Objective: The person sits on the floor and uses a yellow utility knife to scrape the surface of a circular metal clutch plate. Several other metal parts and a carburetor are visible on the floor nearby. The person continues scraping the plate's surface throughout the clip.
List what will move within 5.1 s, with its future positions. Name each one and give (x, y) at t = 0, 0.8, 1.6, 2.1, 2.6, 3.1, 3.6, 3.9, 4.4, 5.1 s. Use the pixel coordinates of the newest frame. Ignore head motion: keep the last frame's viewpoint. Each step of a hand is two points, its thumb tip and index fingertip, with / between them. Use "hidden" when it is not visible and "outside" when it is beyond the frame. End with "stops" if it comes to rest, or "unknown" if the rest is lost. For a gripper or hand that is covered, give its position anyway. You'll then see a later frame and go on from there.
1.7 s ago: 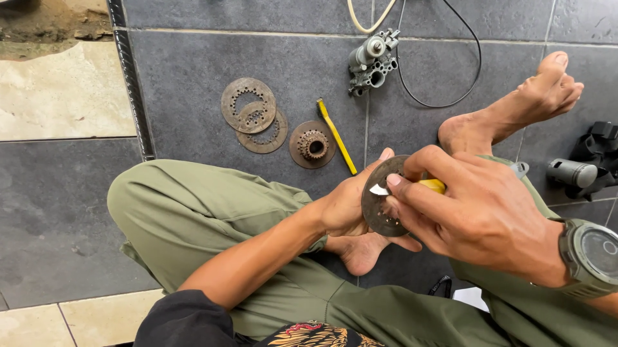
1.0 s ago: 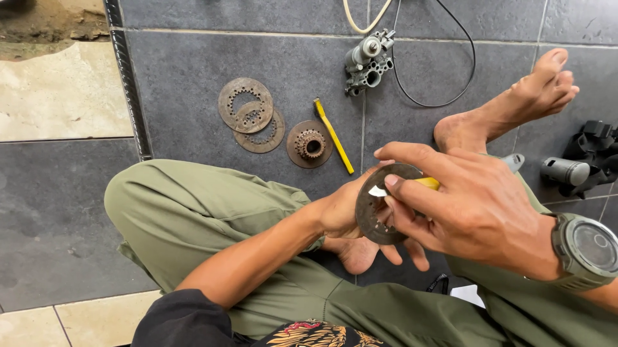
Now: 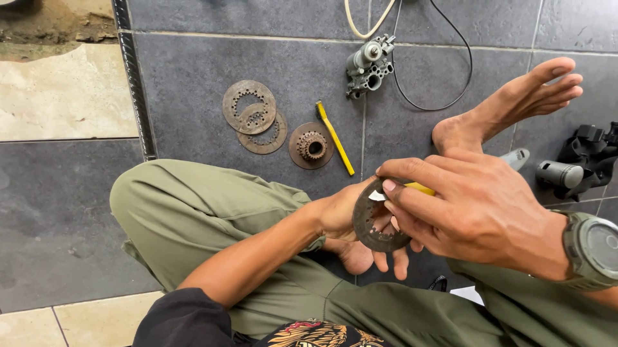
left hand: (401, 180)/(420, 240) (407, 180)/(422, 248) (408, 186)/(426, 248) (409, 191)/(422, 249) (409, 197)/(420, 251) (404, 179)/(420, 250) (407, 182)/(419, 247) stops
right hand: (393, 201)/(406, 196) (400, 205)/(409, 198) (397, 203)/(413, 202) (397, 203)/(418, 206) (400, 207)/(414, 203) stops

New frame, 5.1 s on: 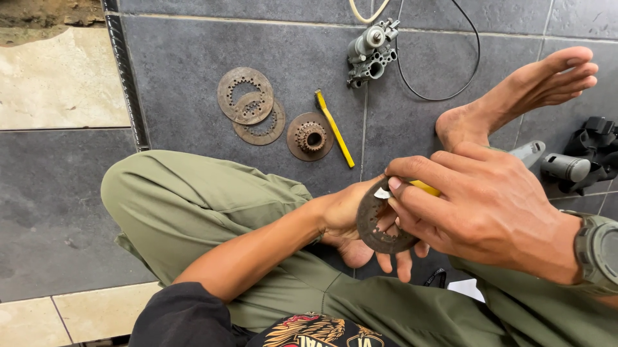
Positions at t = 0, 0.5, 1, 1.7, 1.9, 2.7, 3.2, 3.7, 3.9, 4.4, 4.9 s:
left hand: (412, 177)/(429, 245) (410, 185)/(426, 245) (414, 186)/(428, 245) (414, 183)/(427, 241) (413, 183)/(428, 242) (410, 170)/(429, 241) (412, 178)/(430, 241) (412, 177)/(428, 241) (413, 190)/(425, 237) (411, 182)/(429, 234) (413, 179)/(429, 234)

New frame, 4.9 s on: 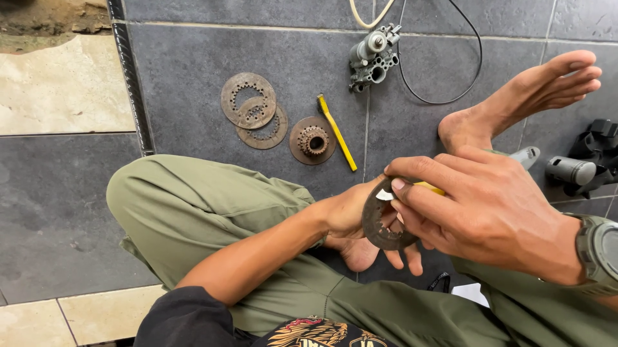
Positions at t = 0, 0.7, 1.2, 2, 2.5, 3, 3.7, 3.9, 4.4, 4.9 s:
round metal clutch plate: (392, 212) (391, 211) (392, 207) (391, 205) (390, 204) (392, 204) (387, 196) (389, 195) (388, 195) (391, 199)
yellow utility knife: (454, 181) (454, 181) (453, 180) (451, 180) (451, 181) (451, 181) (450, 183) (441, 194) (458, 182) (449, 176)
left hand: (414, 184)/(431, 238) (410, 174)/(436, 235) (397, 159)/(436, 231) (389, 152)/(436, 230) (388, 150)/(434, 231) (392, 150)/(439, 226) (388, 143)/(433, 218) (389, 142)/(420, 198) (389, 142)/(433, 204) (390, 147)/(443, 227)
right hand: (401, 199)/(426, 199) (400, 202)/(415, 195) (401, 203)/(410, 193) (399, 203)/(403, 188) (400, 206)/(404, 188) (399, 203)/(403, 189) (399, 204)/(396, 162) (391, 228)/(365, 192) (405, 204)/(394, 163) (396, 189)/(410, 184)

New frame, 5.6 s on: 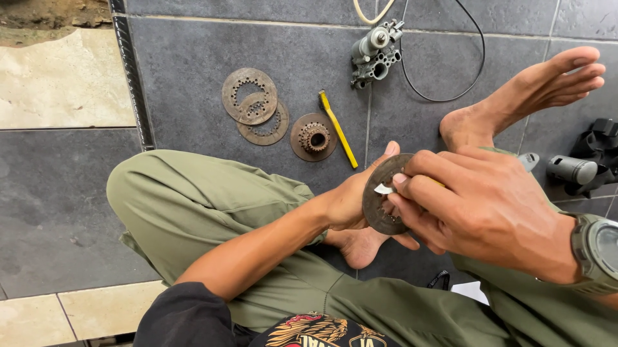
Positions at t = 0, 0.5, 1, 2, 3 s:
round metal clutch plate: (395, 194) (395, 190) (396, 190) (395, 186) (393, 176)
left hand: (392, 146)/(426, 208) (389, 141)/(384, 197) (391, 143)/(388, 194) (386, 137)/(406, 208) (381, 130)/(427, 166)
right hand: (396, 193)/(422, 195) (396, 193)/(426, 198) (395, 194)/(424, 197) (399, 192)/(420, 186) (410, 174)/(401, 155)

